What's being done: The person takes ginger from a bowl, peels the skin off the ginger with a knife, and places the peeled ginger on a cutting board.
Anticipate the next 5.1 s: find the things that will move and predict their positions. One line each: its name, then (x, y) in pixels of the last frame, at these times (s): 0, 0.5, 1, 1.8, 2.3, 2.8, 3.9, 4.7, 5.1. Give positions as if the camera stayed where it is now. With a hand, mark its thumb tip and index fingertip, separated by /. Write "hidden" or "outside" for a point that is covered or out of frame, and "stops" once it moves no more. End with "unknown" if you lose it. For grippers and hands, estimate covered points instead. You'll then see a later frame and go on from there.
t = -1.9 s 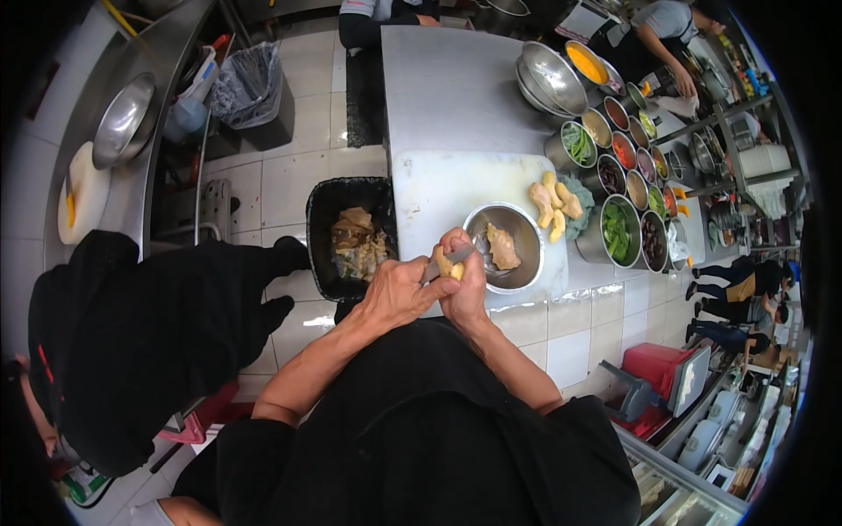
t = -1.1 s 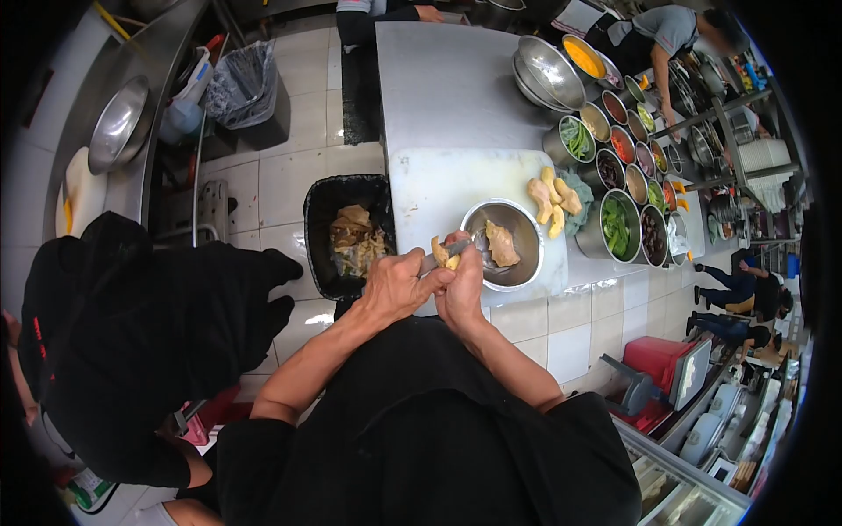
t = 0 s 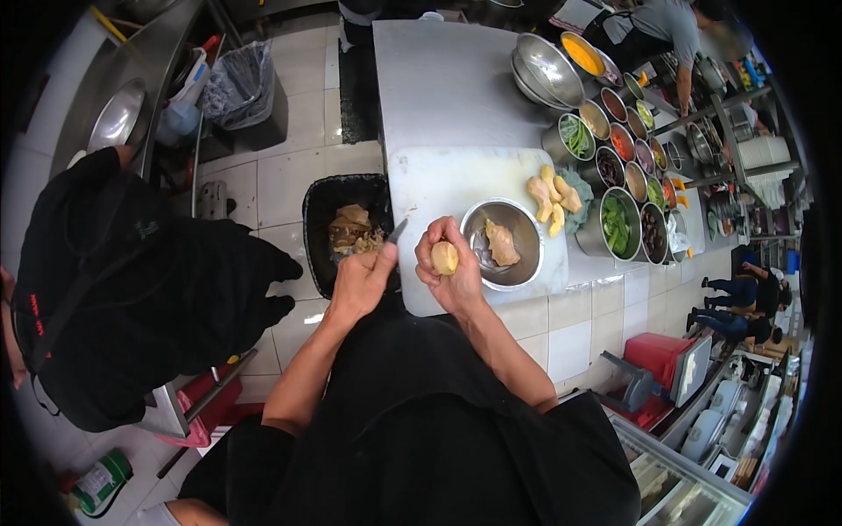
small steel knife: (392, 238) (416, 263) (399, 269) (331, 248) (337, 264) (382, 269) (406, 249) (406, 236) (394, 235)
small ginger piece: (445, 258) (438, 278) (415, 280) (415, 269) (529, 248) (566, 191) (559, 199) stops
large ginger piece: (500, 243) (500, 243) (500, 243) (500, 243) (500, 243) (500, 243) (493, 237) (446, 263) (446, 258)
left hand: (394, 248)/(376, 278) (450, 304)/(396, 278) (426, 303)/(378, 284) (325, 239)/(332, 283) (330, 236)/(337, 276) (373, 244)/(378, 288) (409, 247)/(415, 271) (442, 279)/(390, 256) (431, 275)/(382, 258)
right hand: (457, 219)/(438, 241) (444, 238)/(430, 259) (419, 243)/(413, 264) (439, 243)/(402, 254) (542, 243)/(542, 239) (564, 197)/(573, 187) (479, 255)/(485, 225) (426, 295)/(435, 236) (424, 285)/(434, 228)

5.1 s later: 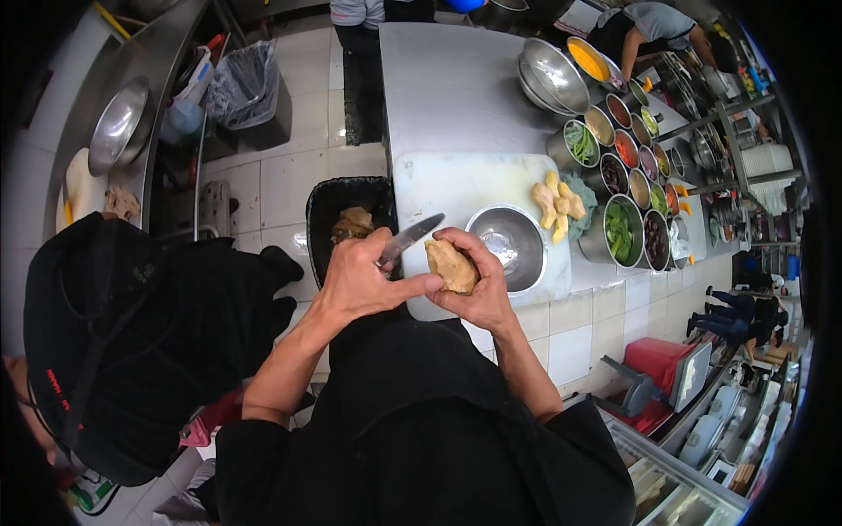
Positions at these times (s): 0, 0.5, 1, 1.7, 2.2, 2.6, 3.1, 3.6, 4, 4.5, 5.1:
small steel knife: (400, 242) (373, 234) (445, 261) (431, 245) (439, 253) (414, 240) (415, 239) (423, 248) (426, 241) (415, 238) (422, 246)
large ginger piece: (451, 266) (466, 257) (467, 264) (453, 262) (451, 260) (462, 248) (457, 269) (457, 281) (453, 274) (446, 270) (446, 270)
left hand: (437, 283)/(388, 265) (384, 248)/(374, 271) (477, 303)/(423, 282) (469, 282)/(408, 261) (463, 279)/(412, 270) (406, 246)/(404, 287) (450, 271)/(398, 259) (454, 272)/(401, 265) (437, 248)/(398, 264) (453, 294)/(392, 259) (451, 284)/(401, 264)
right hand: (429, 292)/(439, 236) (482, 235)/(452, 233) (483, 242)/(457, 240) (465, 240)/(450, 240) (465, 236)/(450, 236) (480, 224)/(456, 216) (466, 253)/(440, 242) (463, 268)/(444, 252) (458, 249)/(437, 242) stops

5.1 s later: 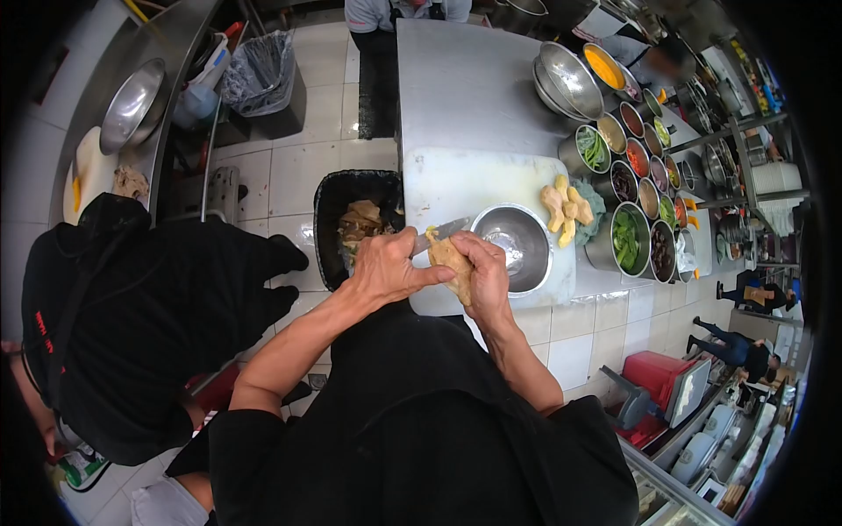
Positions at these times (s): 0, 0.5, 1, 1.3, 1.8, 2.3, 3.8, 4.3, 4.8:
small steel knife: (428, 238) (432, 253) (437, 266) (398, 239) (413, 222) (418, 237) (383, 243) (430, 246) (436, 248)
left hand: (454, 278)/(406, 256) (450, 279)/(405, 273) (448, 276)/(414, 285) (386, 235)/(385, 282) (406, 236)/(398, 258) (451, 271)/(399, 258) (371, 223)/(372, 276) (452, 297)/(410, 253) (458, 277)/(408, 268)
right hand: (459, 242)/(444, 241) (456, 247)/(437, 239) (457, 237)/(440, 231) (468, 228)/(439, 227) (467, 233)/(443, 230) (461, 247)/(438, 236) (466, 230)/(436, 218) (456, 247)/(423, 229) (462, 248)/(435, 228)

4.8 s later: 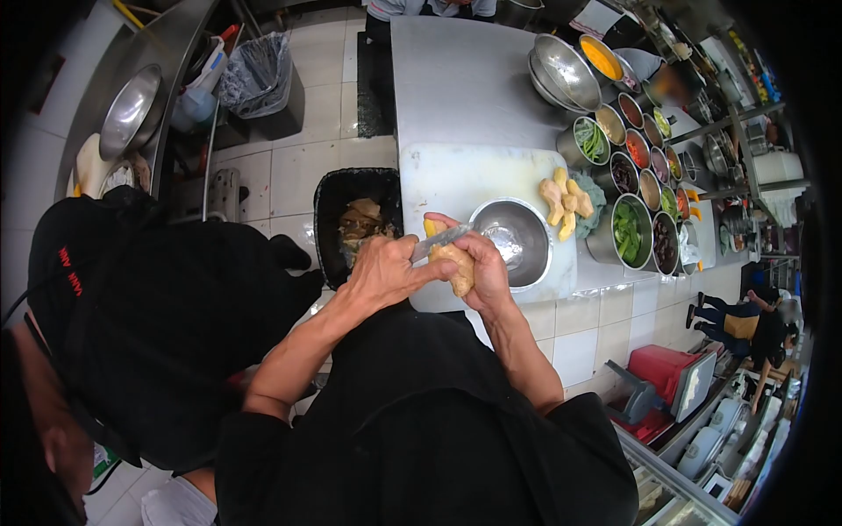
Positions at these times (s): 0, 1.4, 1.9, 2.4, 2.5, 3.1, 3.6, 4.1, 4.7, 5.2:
small steel knife: (432, 243) (427, 229) (434, 231) (444, 243) (447, 243) (444, 246) (408, 226) (456, 236) (459, 248) (458, 253)
large ginger piece: (450, 260) (452, 240) (450, 237) (450, 231) (450, 232) (473, 212) (473, 228) (468, 237) (465, 233) (467, 229)
left hand: (453, 272)/(405, 265) (457, 289)/(407, 245) (458, 277)/(415, 253) (461, 269)/(424, 256) (461, 267)/(424, 256) (444, 256)/(428, 284) (408, 239)/(393, 268) (478, 284)/(424, 245) (473, 276)/(431, 265) (454, 260)/(421, 289)
right hand: (457, 243)/(430, 223) (465, 215)/(441, 204) (464, 216)/(443, 204) (462, 213)/(443, 207) (463, 214)/(445, 207) (494, 199)/(480, 186) (489, 201)/(461, 199) (489, 211)/(463, 207) (483, 210)/(461, 206) (480, 208)/(454, 201)

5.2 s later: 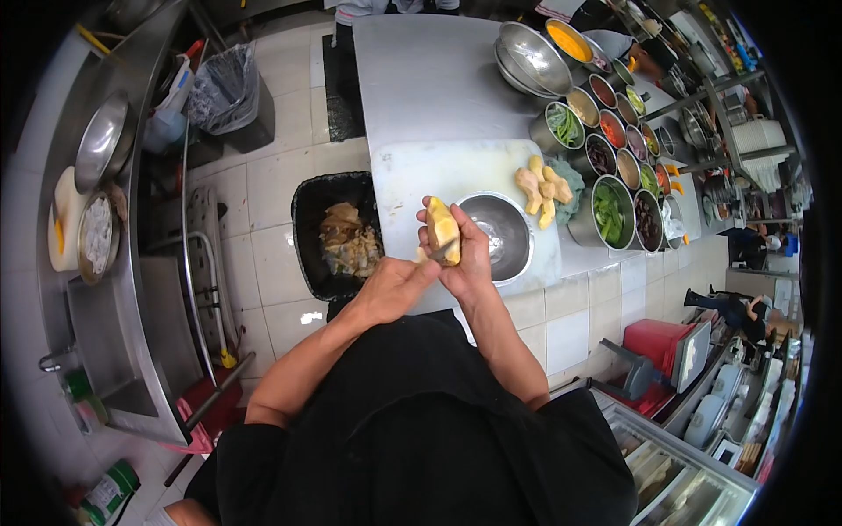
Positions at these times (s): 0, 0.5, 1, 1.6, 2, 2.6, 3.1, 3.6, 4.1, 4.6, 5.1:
small steel knife: (437, 255) (389, 232) (415, 225) (422, 232) (422, 230) (432, 238) (430, 243) (431, 249) (432, 249) (404, 242) (358, 260)
large ginger piece: (443, 230) (447, 246) (447, 260) (446, 260) (442, 250) (441, 252) (437, 250) (440, 243) (440, 243) (446, 235) (455, 236)
left hand: (433, 263)/(404, 294) (406, 248)/(380, 267) (446, 268)/(390, 248) (439, 247)/(393, 262) (452, 261)/(402, 256) (446, 254)/(402, 262) (449, 282)/(396, 266) (447, 268)/(402, 268) (447, 271)/(405, 266) (404, 251)/(396, 277) (366, 244)/(360, 278)
right hand: (455, 208)/(428, 203) (453, 216)/(428, 216) (451, 232)/(427, 232) (448, 228)/(441, 228) (447, 223)/(434, 223) (453, 225)/(437, 225) (445, 231)/(431, 231) (445, 227)/(435, 222) (449, 226)/(438, 224) (456, 213)/(432, 213) (465, 210)/(438, 208)

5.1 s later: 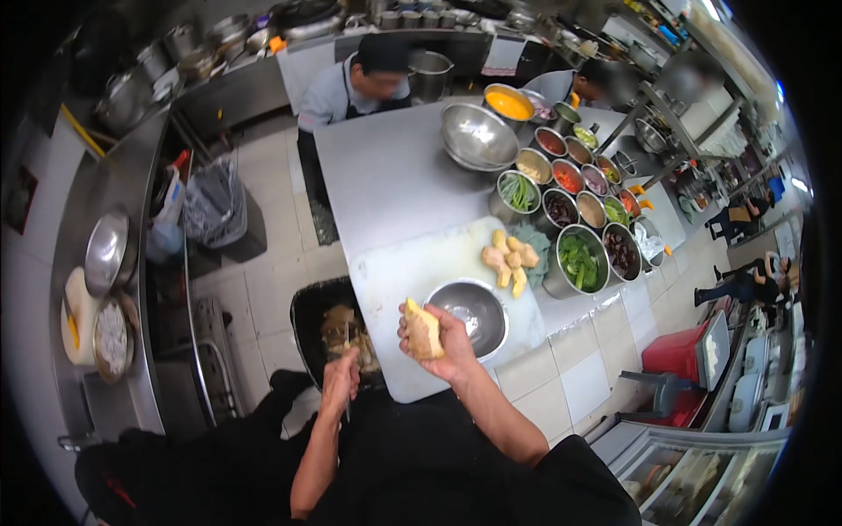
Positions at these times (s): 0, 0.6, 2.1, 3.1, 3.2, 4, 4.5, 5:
small steel knife: (347, 362) (353, 357) (401, 328) (418, 335) (414, 338) (407, 345) stops
large ginger piece: (422, 330) (438, 331) (426, 344) (428, 345) (426, 346) (419, 347) (415, 342) (420, 337)
left hand: (352, 348)/(351, 377) (348, 343)/(357, 371) (422, 342)/(389, 356) (419, 339)/(395, 358) (428, 355)/(391, 363) (427, 376)/(387, 356) (428, 375)/(383, 353) (424, 366)/(381, 358)
right hand: (428, 306)/(404, 310) (445, 307)/(424, 314) (427, 317)/(425, 322) (431, 320)/(417, 318) (428, 320)/(410, 316) (418, 323)/(400, 322) (418, 315)/(401, 315) (416, 313)/(413, 318)

